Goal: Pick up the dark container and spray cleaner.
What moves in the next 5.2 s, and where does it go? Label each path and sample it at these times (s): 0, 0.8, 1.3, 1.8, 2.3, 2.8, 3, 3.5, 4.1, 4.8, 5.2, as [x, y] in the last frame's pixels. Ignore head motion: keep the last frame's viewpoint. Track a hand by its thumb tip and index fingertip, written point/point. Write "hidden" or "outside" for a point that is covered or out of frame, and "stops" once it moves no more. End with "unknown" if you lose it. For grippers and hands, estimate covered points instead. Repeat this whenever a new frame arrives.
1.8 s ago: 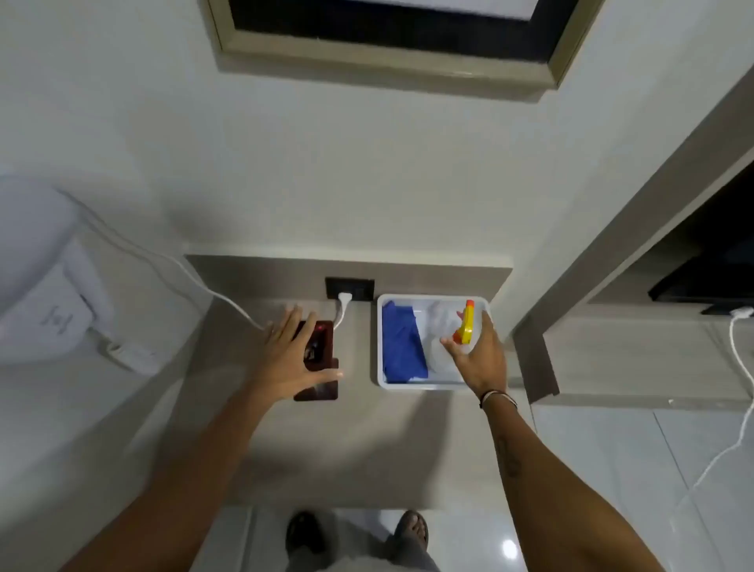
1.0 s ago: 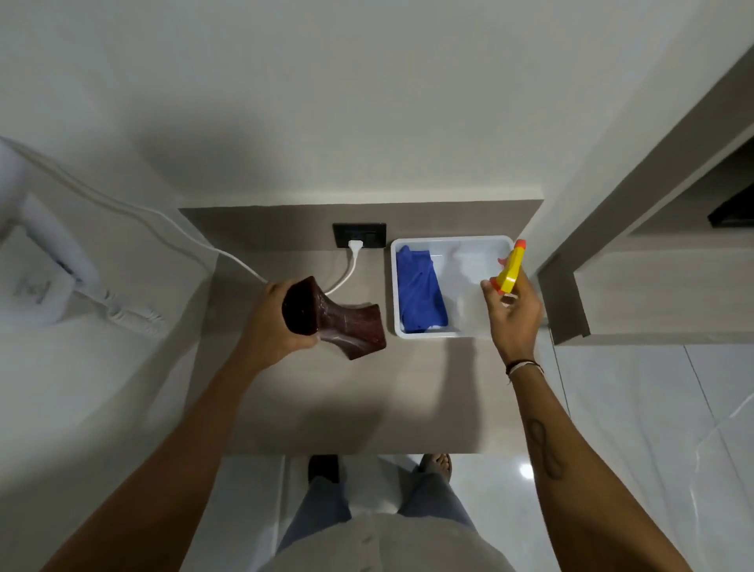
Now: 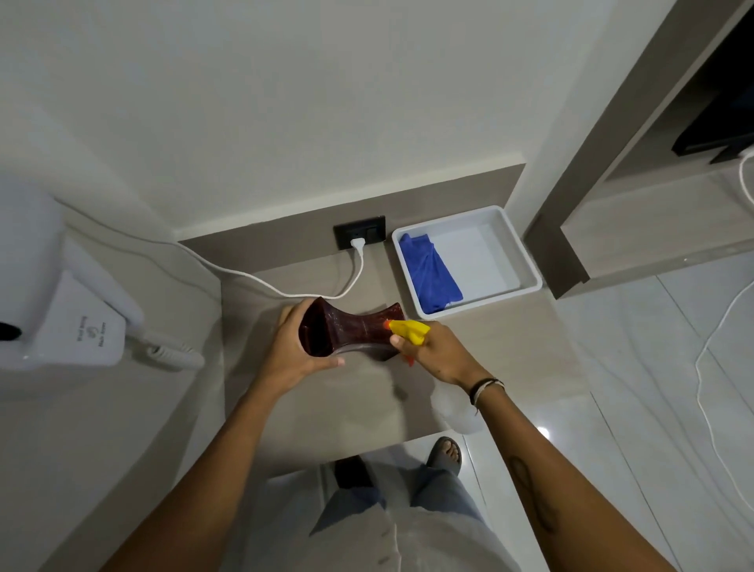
dark red hourglass-shaped container: [352, 330] [344, 325] [348, 327] [352, 334] [348, 325] [342, 328] [339, 329] [348, 330] [351, 323] [338, 338] [351, 323]
spray bottle with yellow nozzle: [445, 383] [422, 376] [431, 378] [450, 382] [422, 376] [446, 373] [445, 372] [444, 376] [443, 376] [462, 374] [495, 266]
left hand: [341, 368]/[317, 302] [331, 334]/[312, 300] [328, 334]/[310, 324] [332, 324]/[319, 302] [330, 322]/[313, 337] [314, 308]/[301, 311] [313, 300]/[302, 315] [326, 298]/[319, 279] [355, 329]/[318, 310] [321, 308]/[299, 330] [364, 332]/[325, 302]
right hand: [393, 335]/[388, 322] [378, 339]/[382, 338] [384, 353]/[390, 351] [400, 354]/[415, 356] [368, 355]/[383, 357] [396, 343]/[412, 347] [396, 342]/[409, 346] [394, 342]/[405, 343] [392, 346]/[403, 347] [405, 350]/[421, 346] [477, 240]/[487, 235]

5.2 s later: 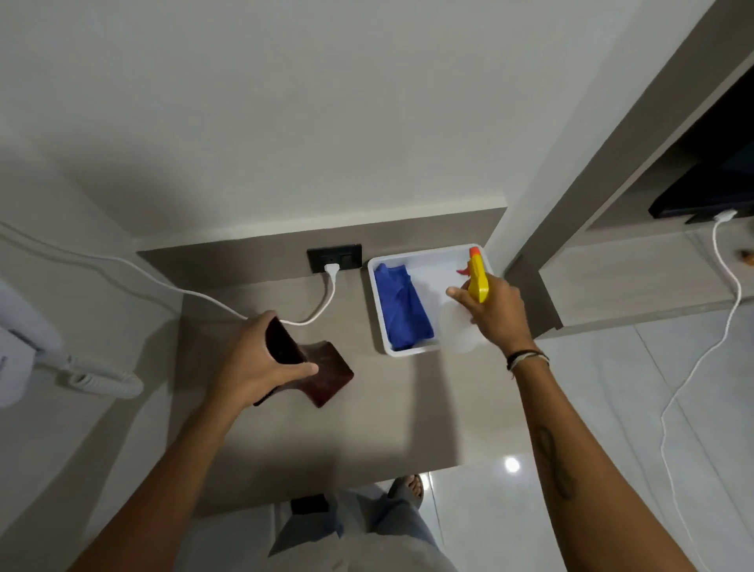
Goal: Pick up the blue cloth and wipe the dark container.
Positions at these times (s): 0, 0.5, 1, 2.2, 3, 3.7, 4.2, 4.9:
dark red hourglass-shaped container: [306, 363] [315, 356] [313, 348] [307, 360] [304, 378] [308, 389] [309, 392] [318, 381]
spray bottle with yellow nozzle: [467, 310] [458, 294] stops
blue cloth: [402, 308] [402, 308] [402, 308] [401, 293] [326, 378] [364, 377] [361, 371] [382, 398]
left hand: [320, 373]/[283, 336] [327, 377]/[304, 307] [339, 373]/[308, 301] [316, 388]/[303, 323] [290, 411]/[288, 347] [291, 426]/[281, 367] [292, 422]/[280, 363] [302, 433]/[287, 343]
right hand: [447, 286]/[459, 279] [454, 282]/[466, 274] [396, 310]/[392, 277] [415, 298]/[411, 273] [338, 412]/[337, 361] [365, 425]/[356, 368] [368, 414]/[363, 369] [386, 413]/[389, 372]

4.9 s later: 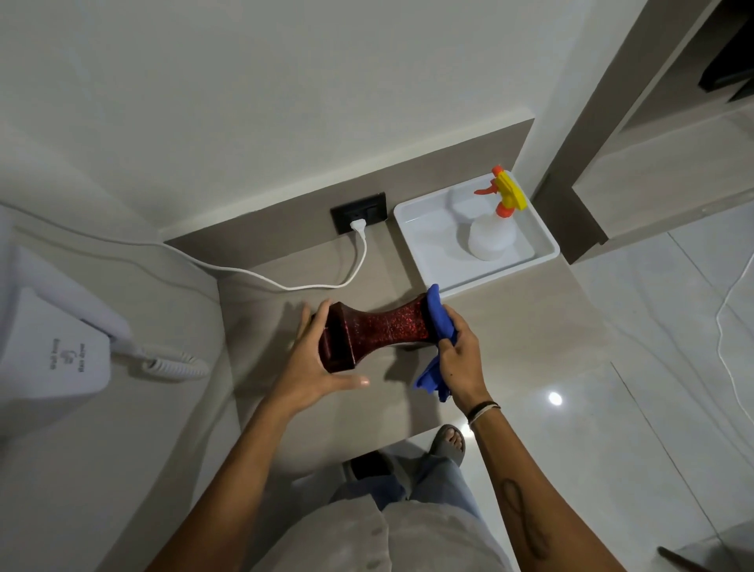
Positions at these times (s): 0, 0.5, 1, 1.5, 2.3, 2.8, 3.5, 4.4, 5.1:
dark red hourglass-shaped container: [377, 329] [361, 339] [362, 341] [366, 338] [377, 338] [371, 339] [372, 347] [373, 339] [365, 334]
blue cloth: [438, 340] [411, 327] [410, 324] [435, 345] [374, 333] [421, 325] [429, 351] [424, 326] [384, 323]
left hand: [373, 381]/[338, 297] [350, 379]/[322, 318] [350, 386]/[322, 328] [347, 358]/[332, 331] [352, 380]/[328, 330] [354, 382]/[323, 322] [358, 330]/[339, 320] [357, 379]/[329, 316] [352, 364]/[324, 321]
right hand: [448, 351]/[442, 312] [419, 368]/[402, 319] [406, 362]/[395, 314] [445, 354]/[438, 314] [391, 374]/[372, 324] [422, 365]/[406, 316] [442, 360]/[436, 321] [439, 375]/[417, 320] [402, 373]/[383, 317]

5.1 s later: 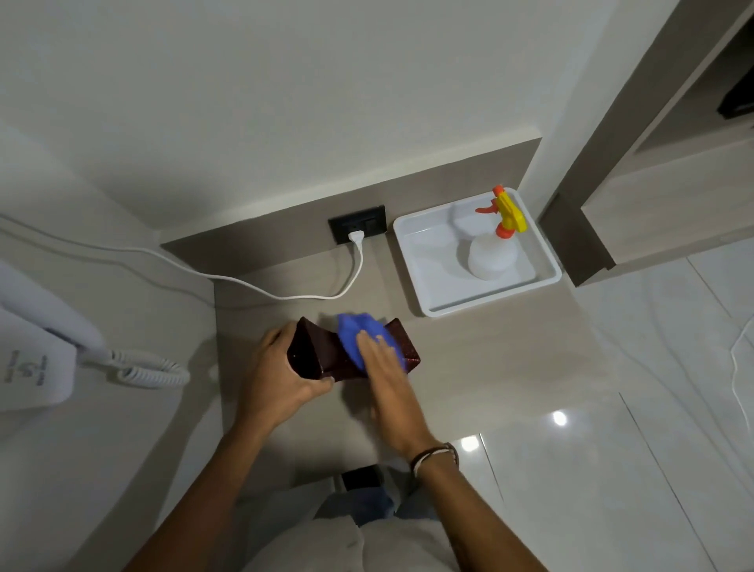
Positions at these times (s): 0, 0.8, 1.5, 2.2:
dark red hourglass-shaped container: [350, 351] [351, 359] [347, 324] [347, 322]
blue cloth: [370, 342] [359, 347] [445, 262] [436, 254]
left hand: [333, 382]/[309, 335] [327, 342]/[315, 368] [353, 359]/[319, 289] [372, 351]/[328, 282]
right hand: [385, 394]/[368, 336] [372, 409]/[353, 345] [461, 268]/[447, 236] [417, 281]/[416, 247]

